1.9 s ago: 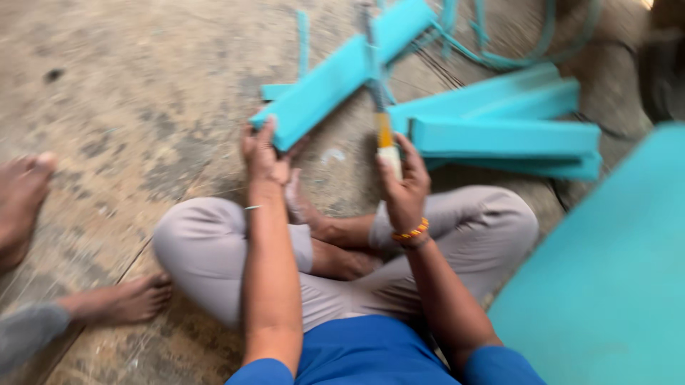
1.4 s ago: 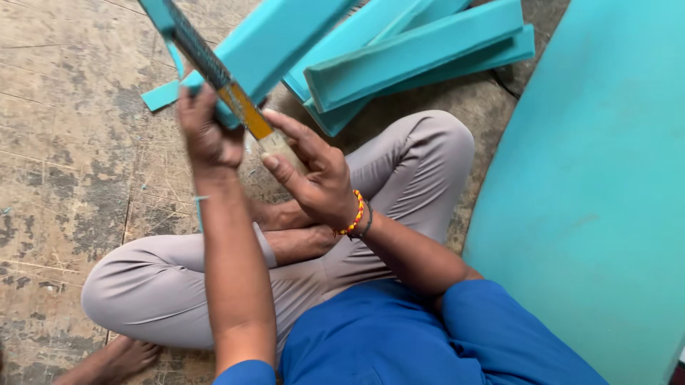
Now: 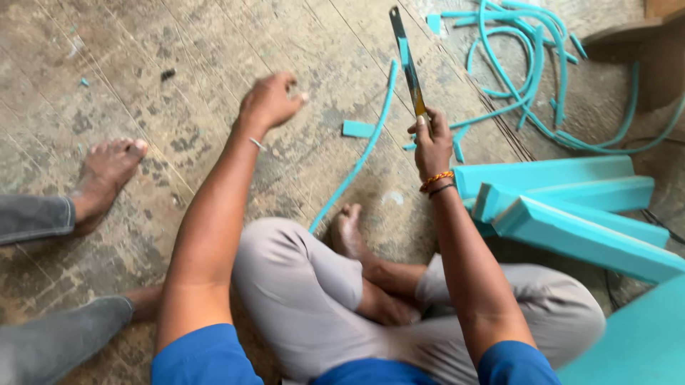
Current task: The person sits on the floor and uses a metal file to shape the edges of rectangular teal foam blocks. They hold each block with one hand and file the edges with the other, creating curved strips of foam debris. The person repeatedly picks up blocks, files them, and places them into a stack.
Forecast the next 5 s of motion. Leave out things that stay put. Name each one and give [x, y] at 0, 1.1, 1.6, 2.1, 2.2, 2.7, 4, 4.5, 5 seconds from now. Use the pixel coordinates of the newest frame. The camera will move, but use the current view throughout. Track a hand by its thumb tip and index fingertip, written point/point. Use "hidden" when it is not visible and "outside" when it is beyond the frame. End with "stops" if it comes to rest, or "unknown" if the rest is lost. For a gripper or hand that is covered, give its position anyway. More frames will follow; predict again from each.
metal file blade with yellow and white handle: [410, 73] [406, 51] [393, 33] [395, 34] [398, 31] [433, 97] hidden [366, 157] [392, 144]
long teal foam block with plywood backing: hidden hidden hidden outside outside [225, 38] [159, 88] [181, 72] [279, 73]
long thin teal foam strip: [364, 155] [364, 155] [364, 155] [364, 155] [364, 155] [364, 155] [416, 113] [416, 107] [499, 100]
right hand: [418, 120]/[421, 110] [410, 96]/[417, 81] [400, 80]/[408, 63] [400, 81]/[408, 65] [402, 83]/[411, 67] [425, 142]/[436, 126] [345, 28]/[347, 26] [404, 156]/[402, 155] [420, 172]/[421, 166]

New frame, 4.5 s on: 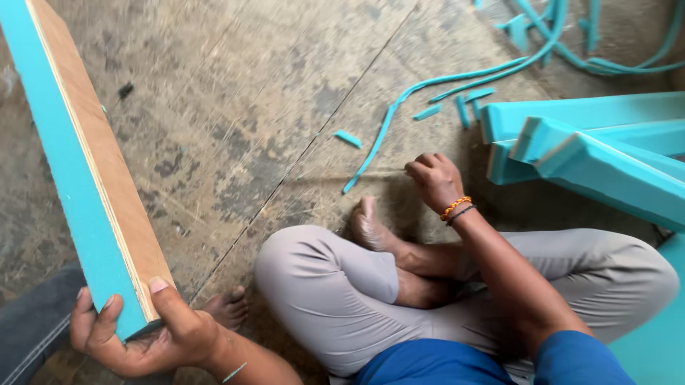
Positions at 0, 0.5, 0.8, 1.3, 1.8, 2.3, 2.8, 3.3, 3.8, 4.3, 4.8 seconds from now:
metal file blade with yellow and white handle: [364, 173] [392, 148] [471, 118] [484, 177] [568, 157] [435, 101] [410, 71] [405, 70] [405, 74] [407, 95] [413, 117]
long teal foam block with plywood backing: [86, 160] [231, 152] [403, 147] [416, 173] [436, 183] [425, 193] [421, 176] [415, 171] [416, 171] [415, 168] [416, 162]
long thin teal foam strip: [412, 89] [515, 65] stops
left hand: [156, 287]/[120, 301] [256, 283]/[229, 291] [394, 264]/[397, 255] [441, 275]/[389, 228] [425, 278]/[406, 240] [437, 304]/[413, 271] [437, 295]/[408, 267] [429, 286]/[404, 263] [428, 283]/[403, 261] stops
right hand: [410, 167]/[407, 166] [428, 175]/[428, 169] [468, 176]/[472, 177] [468, 219]/[466, 213] [505, 222]/[517, 204] [429, 155]/[442, 132] [412, 113]/[419, 93] [409, 110]/[415, 91] [411, 114]/[416, 94] [415, 141]/[419, 121] [418, 158]/[425, 138]

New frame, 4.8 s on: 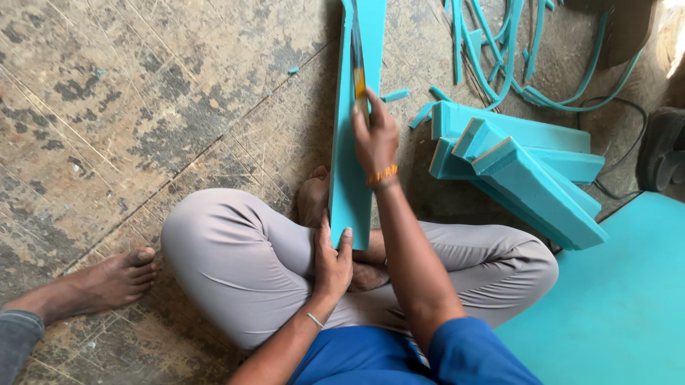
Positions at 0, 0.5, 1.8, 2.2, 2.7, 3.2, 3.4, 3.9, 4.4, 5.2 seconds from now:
metal file blade with yellow and white handle: [358, 59] [353, 81] [362, 109] [364, 107] [363, 154] [366, 174] [367, 161] [363, 209] [362, 252] [502, 197]
long teal foam block with plywood backing: [353, 107] [356, 102] [365, 113] [368, 112] [368, 110] [371, 114] [372, 115] [370, 114] [371, 117] [361, 135]
long thin teal foam strip: hidden [337, 29] [338, 67] [353, 84] [344, 88] [351, 100] [348, 95] [340, 115] [339, 124] [195, 221]
left hand: [349, 230]/[326, 209] [350, 228]/[327, 207] [330, 191]/[357, 186] [328, 189]/[357, 185] [331, 187]/[359, 182] [334, 186]/[361, 184] [335, 186]/[360, 189] [333, 178]/[357, 182] [333, 179]/[360, 187] [310, 207]/[343, 181]
right hand: [356, 105]/[366, 85] [353, 133]/[363, 112] [367, 166]/[378, 142] [364, 166]/[376, 143] [363, 203]/[375, 180] [365, 227]/[378, 203] [366, 216]/[378, 193] [365, 263]/[376, 238] [365, 313]/[376, 287] [463, 269]/[494, 248]

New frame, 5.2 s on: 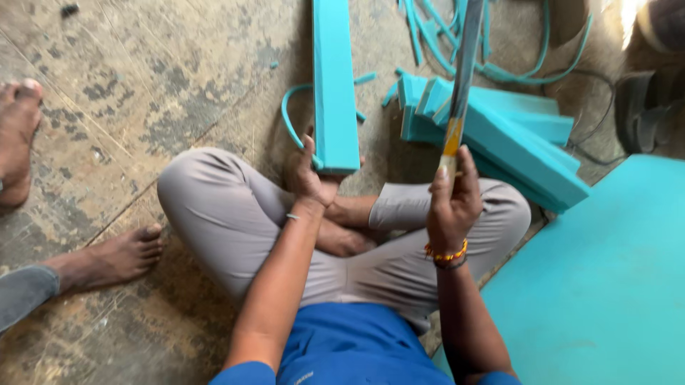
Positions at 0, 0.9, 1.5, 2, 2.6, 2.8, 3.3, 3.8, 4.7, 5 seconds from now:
metal file blade with yellow and white handle: [460, 96] [426, 74] [324, 62] [234, 46] [219, 15] [232, 52] [244, 85] [227, 77] outside outside
long teal foam block with plywood backing: [334, 70] [239, 11] [332, 50] [329, 52] [327, 49] [325, 47] [324, 50] [327, 44] [344, 41] [357, 38]
short teal foam sliver: hidden hidden hidden hidden hidden hidden [239, 83] [226, 80] [230, 77] [253, 76]
left hand: [298, 137]/[327, 122] [188, 40]/[133, 34] [192, 42]/[216, 26] [188, 55]/[223, 26] [198, 57]/[222, 34] [191, 55]/[221, 32] [171, 64]/[230, 36] [160, 74]/[219, 30] [219, 68]/[233, 56] [234, 65]/[241, 47]
right hand: [441, 173]/[465, 148] [416, 157]/[434, 131] [346, 154]/[357, 119] [269, 131]/[272, 95] [259, 109]/[263, 70] [277, 157]/[280, 120] [285, 172]/[286, 138] [289, 168]/[286, 134] outside outside

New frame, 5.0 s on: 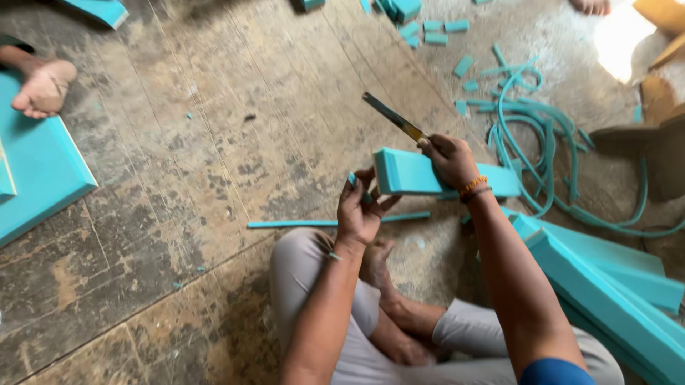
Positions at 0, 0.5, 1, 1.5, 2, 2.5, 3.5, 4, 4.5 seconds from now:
metal file blade with yellow and white handle: [400, 121] [479, 73] [536, 163] [449, 184] [443, 176] [444, 171] [441, 193] [440, 198] [435, 207]
long teal foam block with plywood backing: [447, 176] [418, 100] [436, 235] [412, 258] stops
short teal foam sliver: [359, 187] [357, 201] [356, 214] stops
left hand: [357, 182]/[363, 172] [412, 201]/[410, 178] [421, 219]/[446, 233] [400, 238]/[415, 249] stops
right hand: [427, 146]/[426, 147] [491, 94]/[473, 93] [506, 200]/[510, 189] [445, 221]/[448, 215] [439, 208]/[449, 199] [441, 197]/[449, 190] [437, 224]/[445, 216] [437, 229]/[445, 221] [432, 241]/[440, 231]

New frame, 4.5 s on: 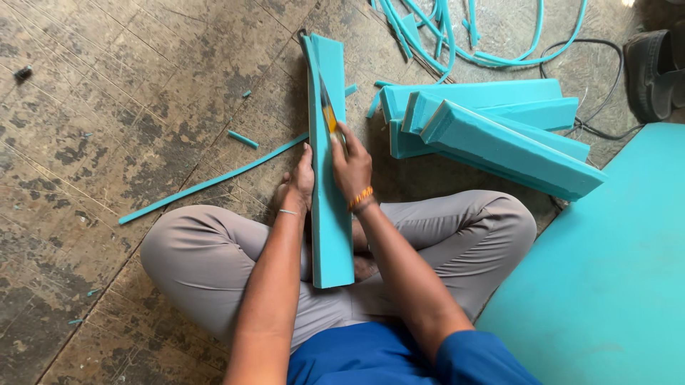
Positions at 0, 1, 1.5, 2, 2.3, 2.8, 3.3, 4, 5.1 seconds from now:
metal file blade with yellow and white handle: [324, 96] [331, 85] [328, 69] [330, 90] [319, 54] [320, 68] [325, 97] [328, 136] [326, 180]
long teal foam block with plywood backing: [330, 163] [331, 113] [329, 99] [331, 98] [329, 99] [328, 100] [330, 97] [329, 97] [320, 95]
long thin teal foam strip: [310, 56] [310, 38] [312, 31] [312, 40] [310, 41] [308, 50] [308, 64] [313, 93] [298, 102]
left hand: [305, 144]/[332, 147] [302, 130]/[329, 133] [311, 165]/[325, 167] [313, 166]/[331, 165] [313, 164]/[334, 166] [312, 163]/[333, 164] [314, 162]/[335, 160] [313, 155]/[335, 156] [300, 148]/[326, 143]
right hand: [334, 140]/[340, 123] [342, 126]/[348, 107] [340, 112]/[347, 95] [340, 126]/[346, 109] [330, 87]/[336, 72] [332, 108]/[337, 94] [337, 138]/[341, 121] [340, 177]/[345, 158] [341, 235]/[344, 210]

